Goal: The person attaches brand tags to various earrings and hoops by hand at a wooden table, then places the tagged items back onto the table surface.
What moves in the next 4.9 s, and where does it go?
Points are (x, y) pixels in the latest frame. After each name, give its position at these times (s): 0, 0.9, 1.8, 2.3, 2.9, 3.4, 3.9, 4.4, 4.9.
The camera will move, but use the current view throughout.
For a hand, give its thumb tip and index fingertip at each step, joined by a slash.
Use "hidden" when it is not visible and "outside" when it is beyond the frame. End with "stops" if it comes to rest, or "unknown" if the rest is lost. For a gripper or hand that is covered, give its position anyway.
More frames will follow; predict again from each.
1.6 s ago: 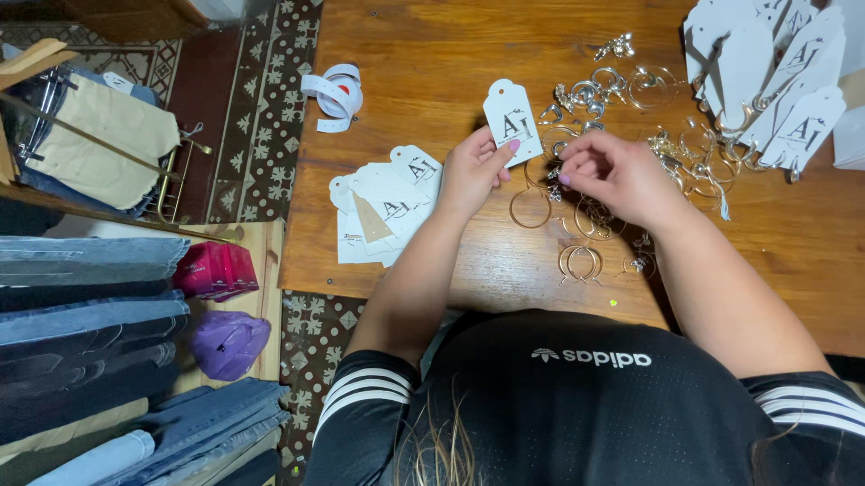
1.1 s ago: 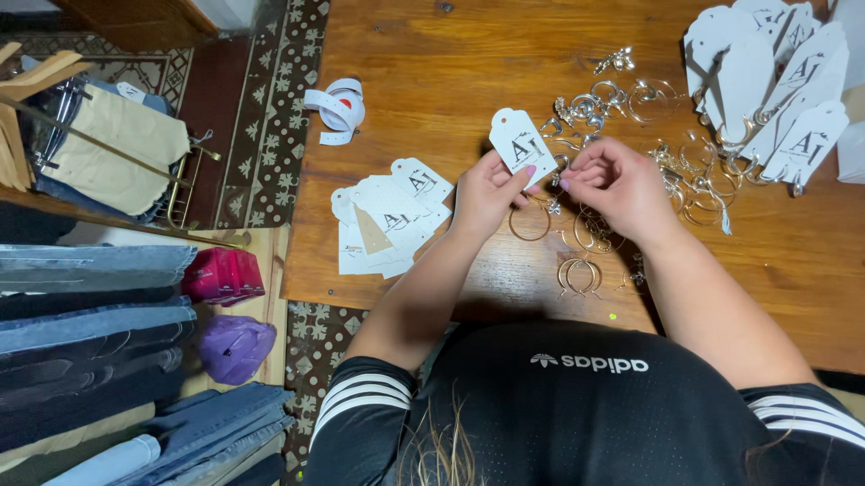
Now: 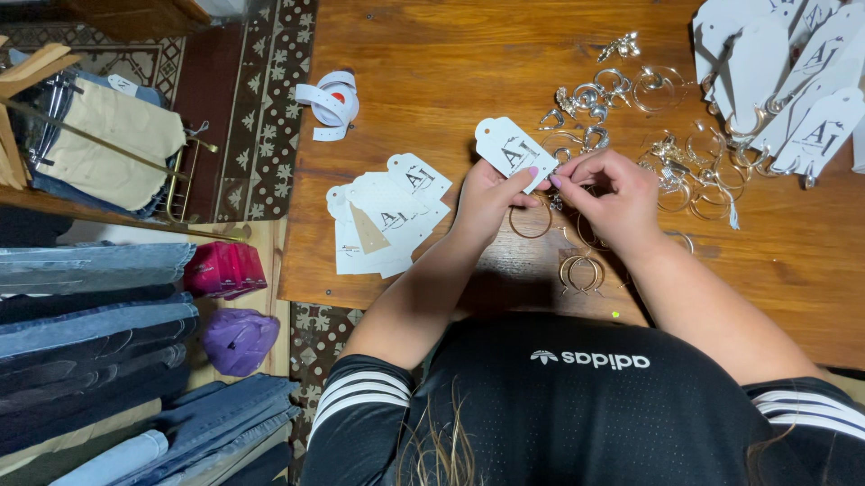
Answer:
white AJ brand tag: (515, 153) (520, 152) (520, 159) (516, 157) (525, 174) (523, 174) (526, 175) (529, 189) (502, 145)
left hand: (538, 169)/(529, 158) (542, 179)/(528, 162) (540, 176)/(525, 161) (540, 182)/(528, 165) (547, 191)/(532, 163) (544, 192)/(528, 169) (545, 190)/(527, 183) (545, 194)/(531, 191) (524, 163)/(516, 156)
right hand: (556, 177)/(574, 183) (554, 189)/(576, 178) (559, 180)/(561, 184) (554, 187)/(552, 186) (550, 195)/(556, 195) (554, 198)/(556, 192) (550, 195)/(549, 191) (551, 196)/(549, 193) (568, 172)/(569, 177)

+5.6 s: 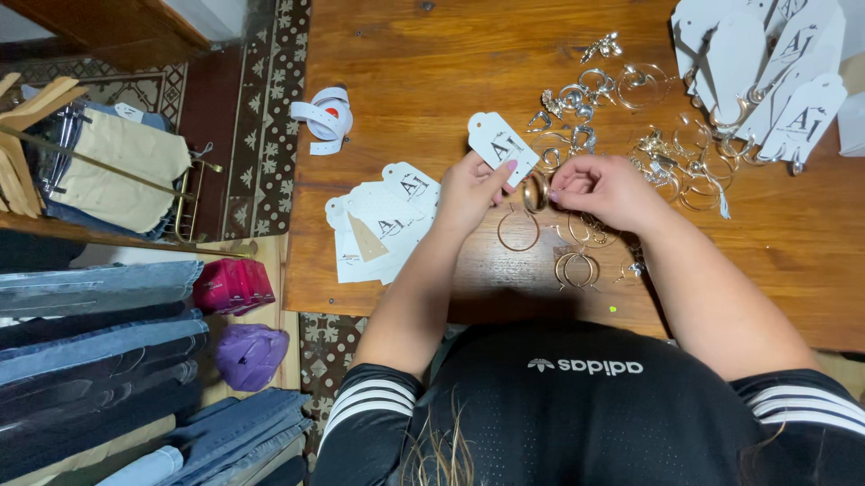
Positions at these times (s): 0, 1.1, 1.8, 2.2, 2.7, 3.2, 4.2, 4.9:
white AJ brand tag: (501, 147) (493, 152) (516, 160) (508, 160) (502, 160) (501, 160) (515, 202) (511, 205)
red cherry earring: (551, 200) (533, 181) (513, 188) (513, 192) (512, 191) (523, 186) (548, 175) (532, 176)
left hand: (512, 166)/(507, 172) (508, 166)/(507, 161) (522, 178)/(521, 176) (517, 171)/(517, 175) (514, 168)/(512, 175) (513, 157)/(523, 168) (534, 191)/(541, 182) (533, 191)/(540, 182)
right hand: (558, 200)/(556, 192) (542, 181)/(539, 160) (523, 192)/(521, 194) (528, 194)/(525, 199) (525, 193)/(523, 200) (532, 182)/(532, 183) (557, 181)/(560, 169) (543, 181)/(541, 176)

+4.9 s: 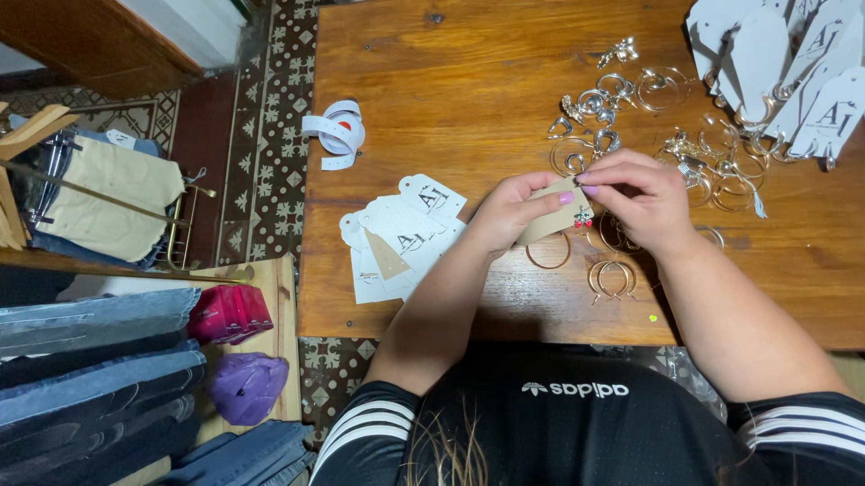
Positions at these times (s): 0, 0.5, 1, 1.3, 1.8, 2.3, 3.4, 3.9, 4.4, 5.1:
white AJ brand tag: (554, 211) (552, 202) (573, 176) (621, 139) (839, 64) hidden (820, 105) stops
red cherry earring: (582, 217) (579, 207) (575, 232) (606, 184) (772, 104) hidden hidden hidden hidden hidden
red cherry earring: (577, 180) (579, 176) (591, 222) (626, 179) (790, 129) hidden (762, 129) stops
white AJ brand tag: (431, 197) (431, 197) (431, 197) (431, 197) (431, 197) (431, 197) (558, 158) (542, 151) stops
small gold earring: hidden hidden hidden hidden hidden hidden hidden (631, 242) (622, 240) (613, 240)
left hand: (568, 197)/(574, 188) (565, 194)/(565, 186) (568, 192)/(583, 202) (538, 183)/(559, 155) (486, 173)/(479, 145) (442, 216)/(398, 179) (557, 182)/(559, 174) (543, 173)/(546, 160) stops
right hand: (581, 186)/(581, 180) (587, 187)/(587, 172) (594, 187)/(579, 178) (634, 155)/(634, 143) (832, 93)/outside (751, 93)/(762, 75) (637, 218)/(639, 207) (637, 212)/(643, 205) (631, 247)/(641, 243) (620, 247)/(625, 243)

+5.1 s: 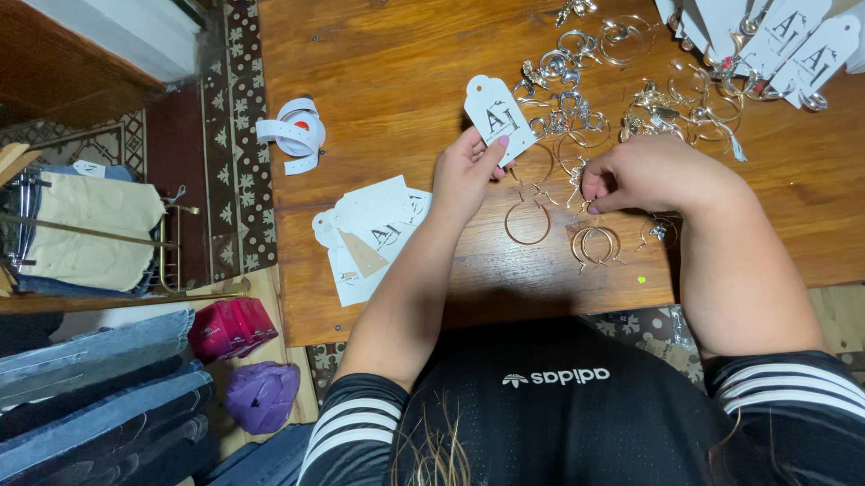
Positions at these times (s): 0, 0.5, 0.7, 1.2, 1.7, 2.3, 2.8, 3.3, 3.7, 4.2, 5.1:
white AJ brand tag: (499, 119) (516, 134) (516, 141) (508, 140) (501, 135) (504, 136) (514, 131) (508, 143) (509, 136) (480, 123) (470, 113)
small gold earring: (588, 204) (557, 156) (553, 152) (549, 153) (544, 154) (556, 150) (549, 159) (549, 166) (553, 160) (497, 153) (488, 160)
tangled bunch of hoop earrings: (692, 108) (692, 108) (692, 108) (692, 108) (692, 108) (692, 108) (692, 108) (692, 108) (692, 108) (643, 129) (636, 122)
left hand: (504, 141)/(508, 127) (526, 155)/(523, 153) (529, 159)/(526, 155) (526, 158)/(522, 153) (519, 151)/(514, 143) (519, 143)/(531, 151) (544, 155)/(541, 143) (545, 161)/(543, 156) (532, 150)/(533, 153) (496, 138)/(474, 174) (485, 139)/(483, 138)
right hand: (596, 210)/(601, 205) (565, 164)/(566, 147) (560, 155)/(562, 141) (555, 151)/(555, 145) (552, 160)/(547, 147) (558, 146)/(554, 137) (560, 154)/(556, 150) (559, 158)/(557, 154) (561, 153)/(561, 147) (622, 76)/(628, 75) (637, 75)/(639, 73)

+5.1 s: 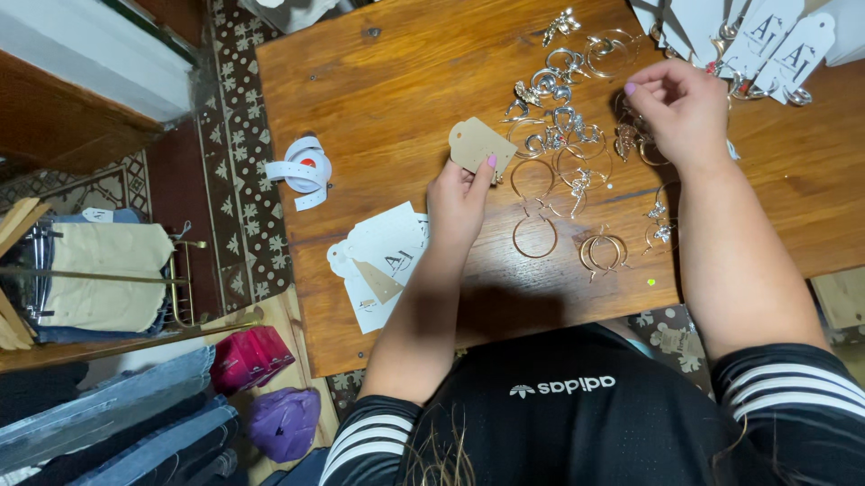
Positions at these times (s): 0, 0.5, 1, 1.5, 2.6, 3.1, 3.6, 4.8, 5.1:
white AJ brand tag: (481, 149) (470, 146) (496, 138) (496, 130) (504, 132) (509, 130) (512, 131) (517, 134) (518, 140)
small gold earring: (495, 181) (483, 175) (511, 172) (513, 161) hidden hidden hidden hidden hidden
tangled bunch of hoop earrings: (635, 134) (714, 101) (704, 110) (667, 128) (699, 104) (687, 110) (660, 135) (652, 152) (654, 152)
left hand: (491, 161)/(488, 159) (482, 159)/(474, 157) (510, 153)/(503, 140) (511, 141)/(502, 139) (515, 146)/(510, 137) (518, 146)/(514, 139) (522, 142)/(518, 149) (523, 153)/(520, 146) (523, 158)/(521, 148)
right hand: (630, 86)/(633, 84) (739, 44)/(741, 42) (713, 97)/(704, 91) (656, 124)/(651, 106) (699, 73)/(701, 61) (685, 84)/(681, 77) (639, 129)/(631, 126) (632, 130)/(641, 123) (630, 136)/(636, 114)

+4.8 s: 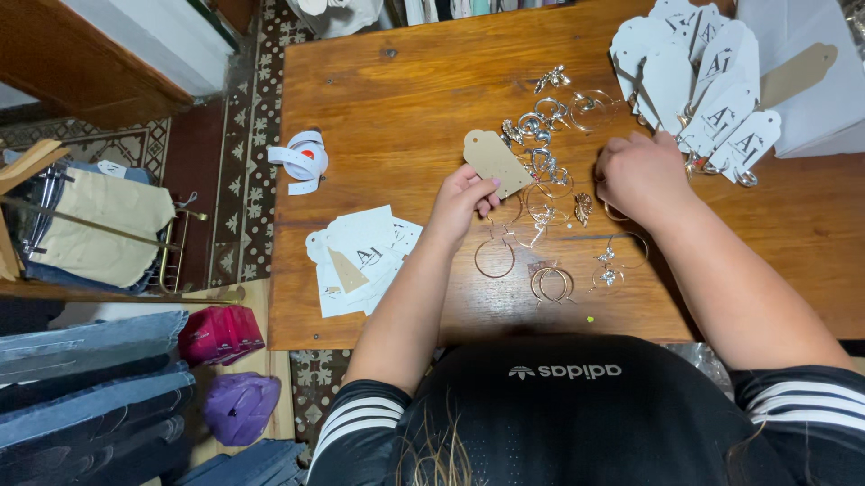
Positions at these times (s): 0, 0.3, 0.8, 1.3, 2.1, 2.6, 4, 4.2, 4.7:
white AJ brand tag: (496, 162) (496, 167) (496, 173) (492, 202) (492, 201) (500, 178) (586, 167) (598, 162) (587, 157)
tangled bunch of hoop earrings: (615, 201) (618, 202) (652, 168) stops
small gold earring: hidden hidden (565, 203) (530, 210) (527, 211) (529, 202) (613, 204) (620, 200) (609, 195)
left hand: (498, 179)/(497, 173) (498, 184)/(499, 175) (502, 186)/(503, 178) (513, 200)/(510, 204) (515, 198)/(512, 202) (521, 197)/(517, 182) (613, 197)/(607, 186) (622, 195)/(617, 185) (611, 189)/(609, 175)
right hand: (602, 179)/(611, 174) (601, 184)/(609, 166) (566, 198)/(560, 185) (536, 212)/(530, 204) (531, 213)/(527, 206) (539, 211)/(534, 195) (622, 206)/(618, 194) (628, 205)/(628, 193) (618, 200)/(619, 189)

